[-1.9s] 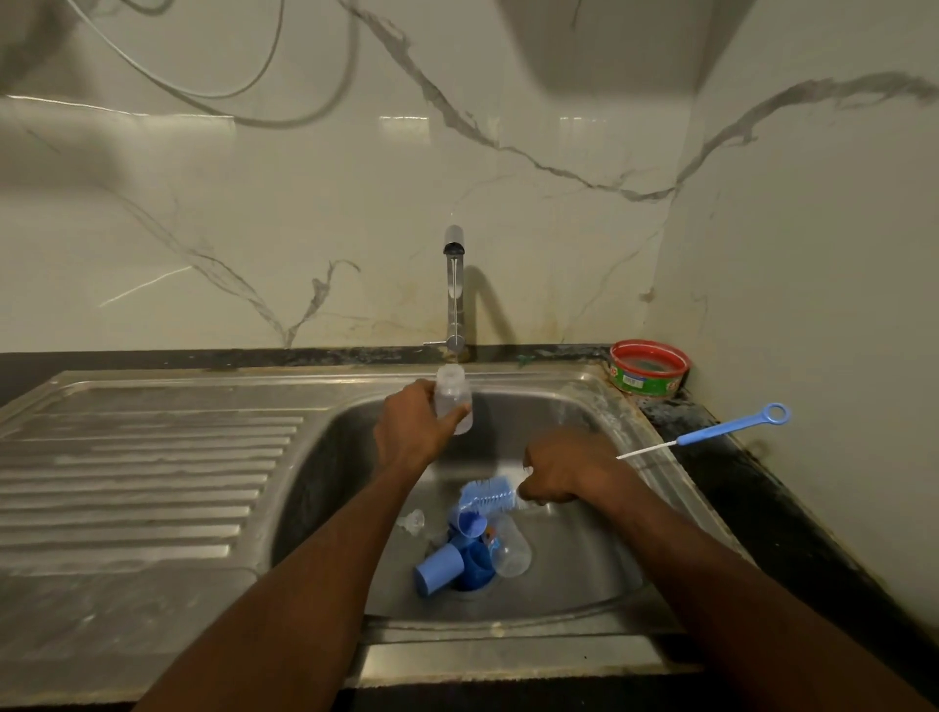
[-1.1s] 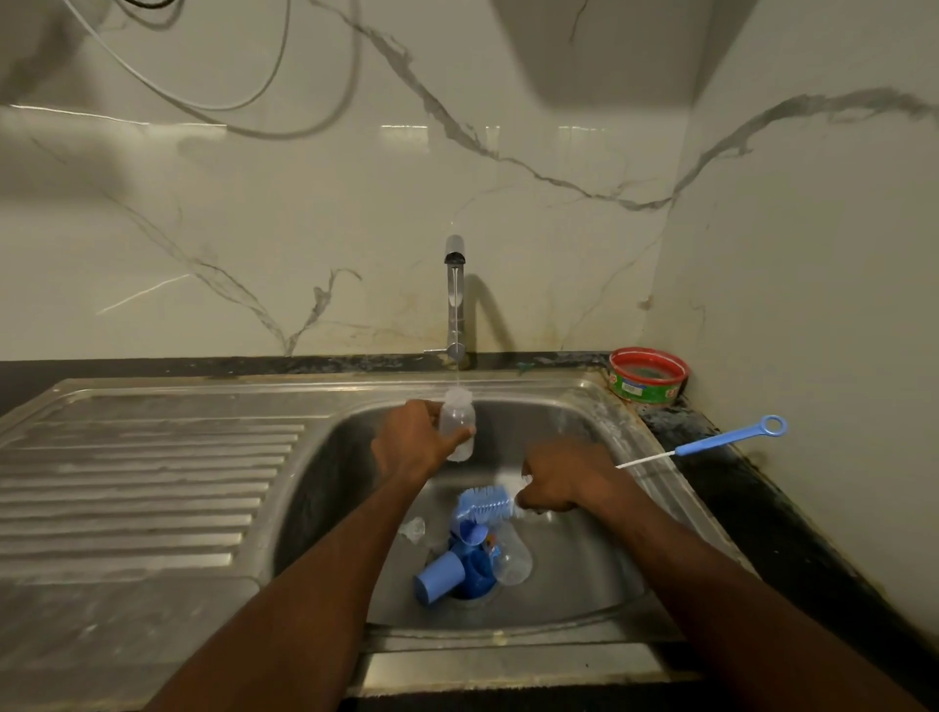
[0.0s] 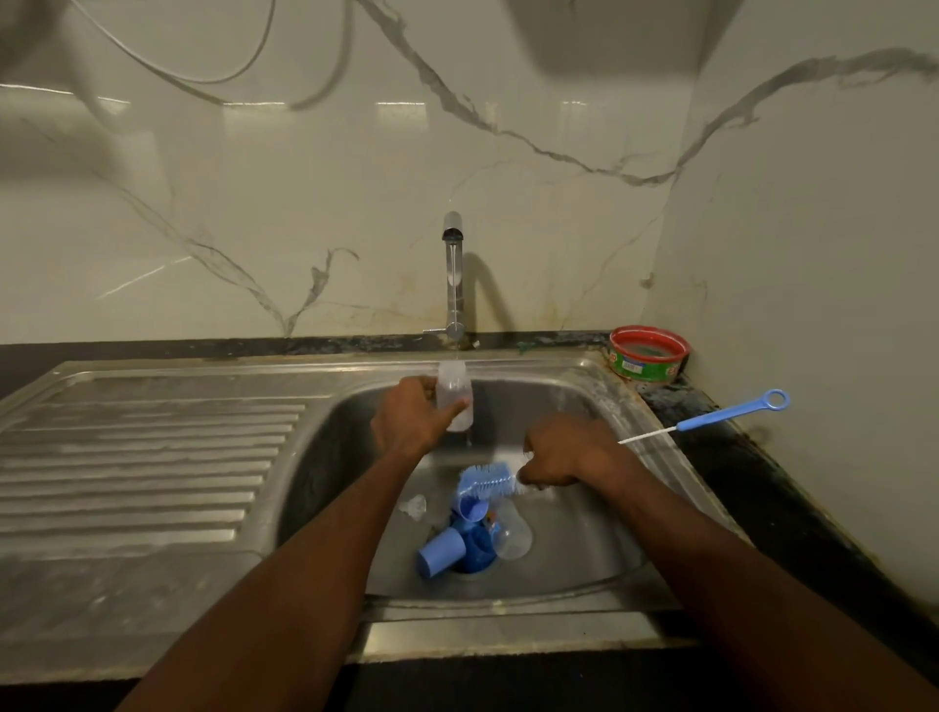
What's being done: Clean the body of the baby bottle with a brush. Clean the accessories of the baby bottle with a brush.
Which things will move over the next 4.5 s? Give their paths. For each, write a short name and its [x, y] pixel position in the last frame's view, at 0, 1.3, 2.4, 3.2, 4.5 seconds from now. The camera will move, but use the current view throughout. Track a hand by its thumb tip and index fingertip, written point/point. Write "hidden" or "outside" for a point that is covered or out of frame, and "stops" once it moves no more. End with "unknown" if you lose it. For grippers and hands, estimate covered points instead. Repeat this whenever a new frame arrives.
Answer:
clear plastic baby bottle: [455, 395] [437, 435] outside outside outside
blue and white bottle brush: [624, 442] [635, 437] [285, 376] [212, 395] [579, 413]
left hand: [466, 396]/[440, 386] [456, 420]/[425, 386] [16, 379]/outside outside [436, 491]/[447, 466]
right hand: [524, 469]/[532, 455] [528, 434]/[538, 414] [155, 372]/[176, 356] [86, 406]/[105, 386] [474, 424]/[493, 408]

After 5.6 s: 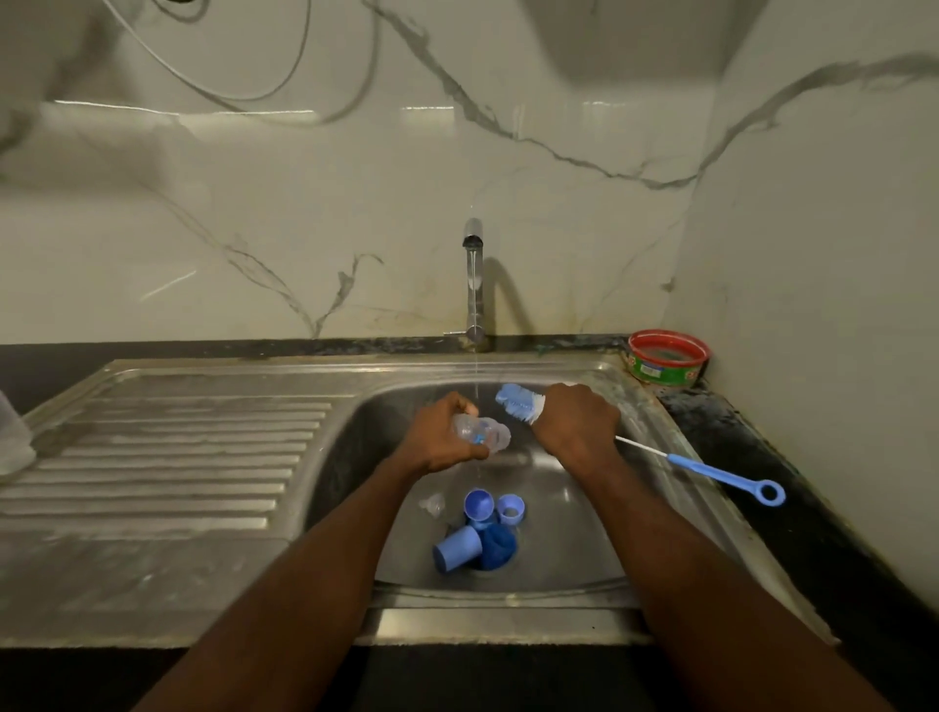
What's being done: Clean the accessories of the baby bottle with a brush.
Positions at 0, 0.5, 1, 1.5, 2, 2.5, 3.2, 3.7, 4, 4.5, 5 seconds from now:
clear baby bottle with colorful print: [480, 432] [490, 382] [457, 364] [480, 375] [471, 388] [490, 396] [470, 392] [469, 396] [494, 376] [491, 388] [489, 386]
blue and white bottle brush: [632, 443] [631, 442] [630, 441] [615, 426] [607, 439] [609, 438] [623, 441] [611, 430] [619, 421] [611, 427] [607, 424]
left hand: [487, 453]/[472, 417] [482, 372]/[491, 383] [443, 354]/[466, 369] [489, 378]/[488, 374] [492, 401]/[473, 370] [506, 411]/[493, 379] [491, 397]/[476, 388] [461, 375]/[479, 375] [470, 377]/[491, 381] [485, 378]/[499, 379] [500, 386]/[501, 375]
right hand: [548, 411]/[551, 407] [551, 418]/[552, 406] [545, 407]/[551, 399] [534, 367]/[539, 361] [517, 386]/[525, 371] [526, 386]/[522, 373] [533, 399]/[537, 389] [523, 391]/[523, 382] [546, 365]/[545, 360] [530, 383]/[526, 374] [526, 389]/[523, 377]

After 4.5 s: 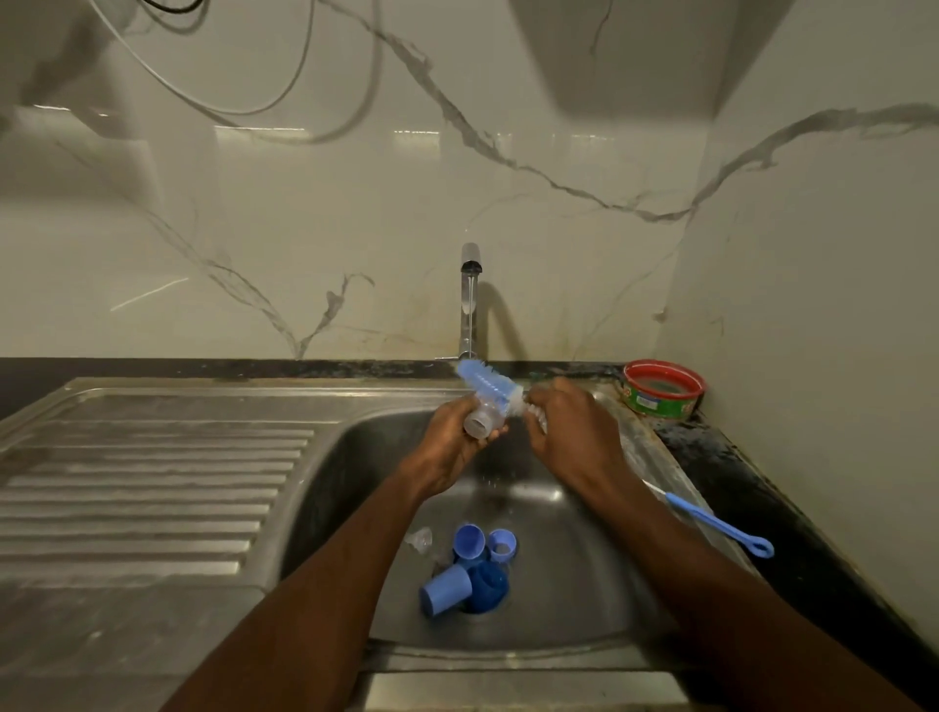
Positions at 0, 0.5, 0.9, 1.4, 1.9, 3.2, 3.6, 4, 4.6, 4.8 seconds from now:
clear baby bottle with colorful print: [486, 417] [484, 415] [485, 407] [472, 411] [485, 408] [474, 406] [473, 418] [465, 415] [459, 412] [467, 415]
blue and white bottle brush: [612, 461] [609, 459] [613, 465] [599, 456] [615, 464] [596, 479] [606, 473] stops
left hand: [479, 406]/[494, 406] [496, 415]/[496, 403] [482, 403]/[492, 391] [433, 381]/[471, 384] [454, 387]/[480, 394] [442, 385]/[467, 395] [436, 380]/[471, 393] [424, 366]/[465, 389] [421, 374]/[463, 388] [436, 390]/[462, 392]
right hand: [527, 413]/[523, 403] [524, 419]/[520, 406] [520, 424]/[516, 411] [515, 421]/[513, 406] [534, 409]/[533, 395] [503, 428]/[500, 407] [516, 420]/[516, 403] [522, 413]/[524, 397] [510, 426]/[504, 409] [512, 421]/[510, 402]

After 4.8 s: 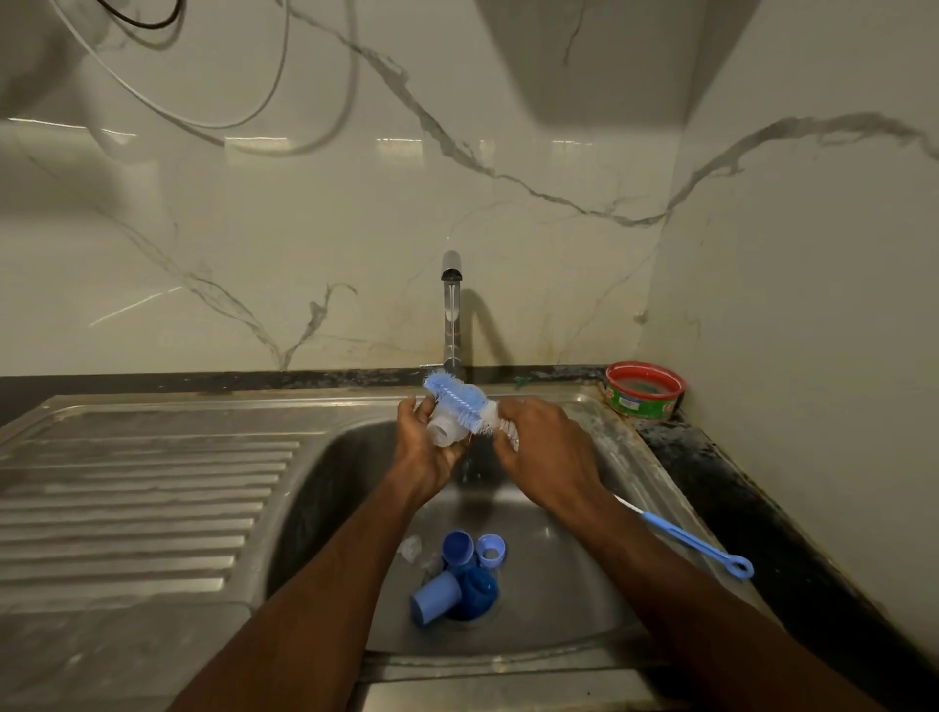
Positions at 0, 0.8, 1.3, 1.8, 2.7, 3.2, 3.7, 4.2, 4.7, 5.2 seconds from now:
clear baby bottle with colorful print: [452, 421] [459, 421] [463, 413] [458, 405] [456, 425] [451, 432] [436, 408] [459, 424] [461, 427] [463, 434]
blue and white bottle brush: [587, 479] [583, 472] [595, 467] [579, 487] [586, 471] [605, 476] [612, 474] [599, 444] [587, 429] [604, 443]
left hand: [421, 398]/[447, 399] [404, 380]/[450, 396] [437, 396]/[464, 403] [417, 378]/[448, 392] [403, 379]/[453, 401] [444, 409]/[459, 420] [445, 386]/[422, 395] [465, 407]/[468, 405] [475, 421]/[465, 398] [487, 432]/[473, 409]
right hand: [495, 427]/[494, 408] [491, 430]/[491, 411] [514, 416]/[516, 400] [486, 433]/[488, 416] [500, 420]/[503, 406] [522, 415]/[528, 399] [526, 413]/[531, 401] [522, 418]/[510, 396] [512, 416]/[500, 391] [526, 413]/[520, 401]

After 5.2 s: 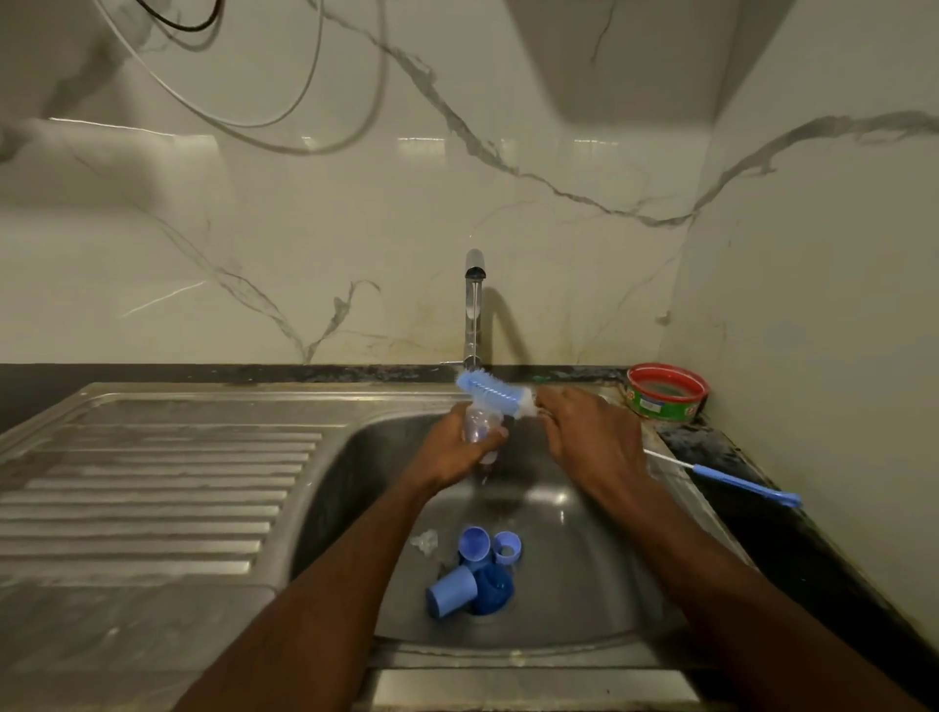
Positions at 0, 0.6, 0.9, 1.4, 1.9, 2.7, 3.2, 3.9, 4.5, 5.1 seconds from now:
clear baby bottle with colorful print: [483, 430] [474, 427] [489, 432] [487, 431] [477, 427] [497, 426] [486, 435] [481, 433] [488, 426] [468, 418]
blue and white bottle brush: [625, 443] [633, 440] [605, 435] [618, 448] [614, 448] [612, 430] [604, 437] [622, 453] [612, 456] [608, 428]
left hand: [506, 429]/[493, 406] [496, 418]/[490, 408] [513, 430]/[502, 407] [504, 425]/[493, 405] [493, 444]/[477, 412] [526, 455]/[515, 409] [500, 450]/[503, 415] [504, 434]/[493, 411] [512, 422]/[507, 406] [487, 403]/[480, 394]
right hand: [547, 411]/[540, 400] [558, 435]/[537, 408] [533, 443]/[517, 412] [540, 422]/[522, 397] [521, 426]/[513, 398] [528, 399]/[531, 379] [520, 398]/[529, 386] [537, 409]/[540, 389] [537, 404]/[529, 390] [539, 409]/[528, 387]

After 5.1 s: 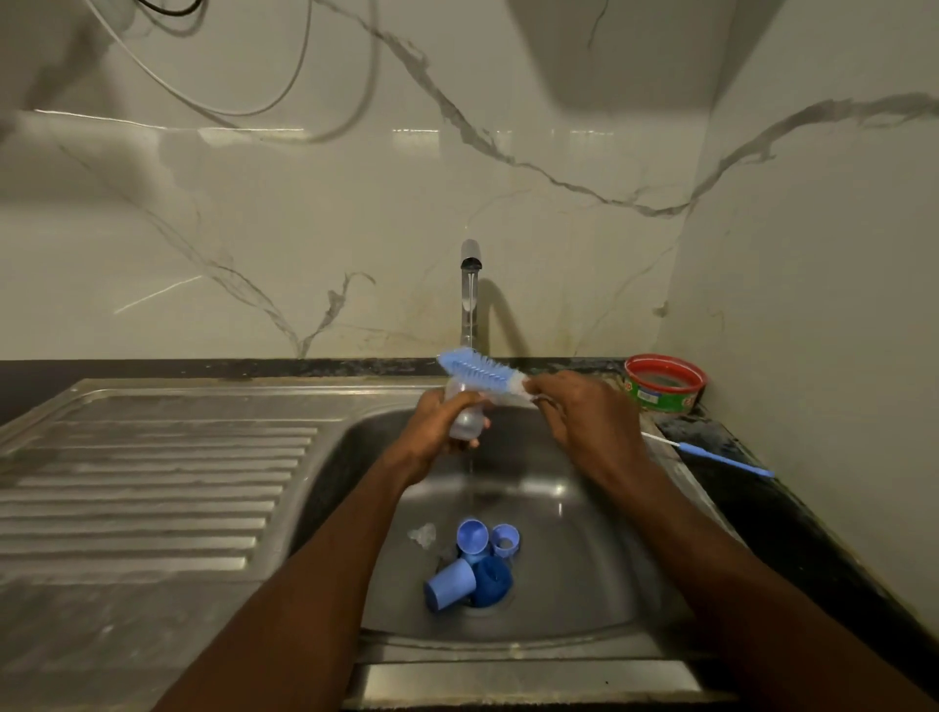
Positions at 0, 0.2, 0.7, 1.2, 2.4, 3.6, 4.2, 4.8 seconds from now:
clear baby bottle with colorful print: [465, 411] [477, 418] [490, 428] [485, 426] [472, 399] [492, 415] [472, 409] [492, 415]
blue and white bottle brush: [606, 420] [605, 423] [605, 417] [611, 428] [631, 439] [619, 472] [629, 449] [620, 441]
left hand: [484, 396]/[477, 387] [495, 404]/[483, 393] [507, 413]/[500, 399] [506, 426]/[494, 396] [486, 411]/[476, 381] [512, 430]/[476, 400] [492, 416]/[461, 399] [513, 423]/[494, 403]
right hand: [537, 402]/[525, 380] [534, 405]/[522, 383] [536, 415]/[522, 392] [529, 408]/[518, 388] [541, 395]/[551, 384] [531, 406]/[539, 401] [536, 404]/[535, 390] [537, 392]/[540, 374]

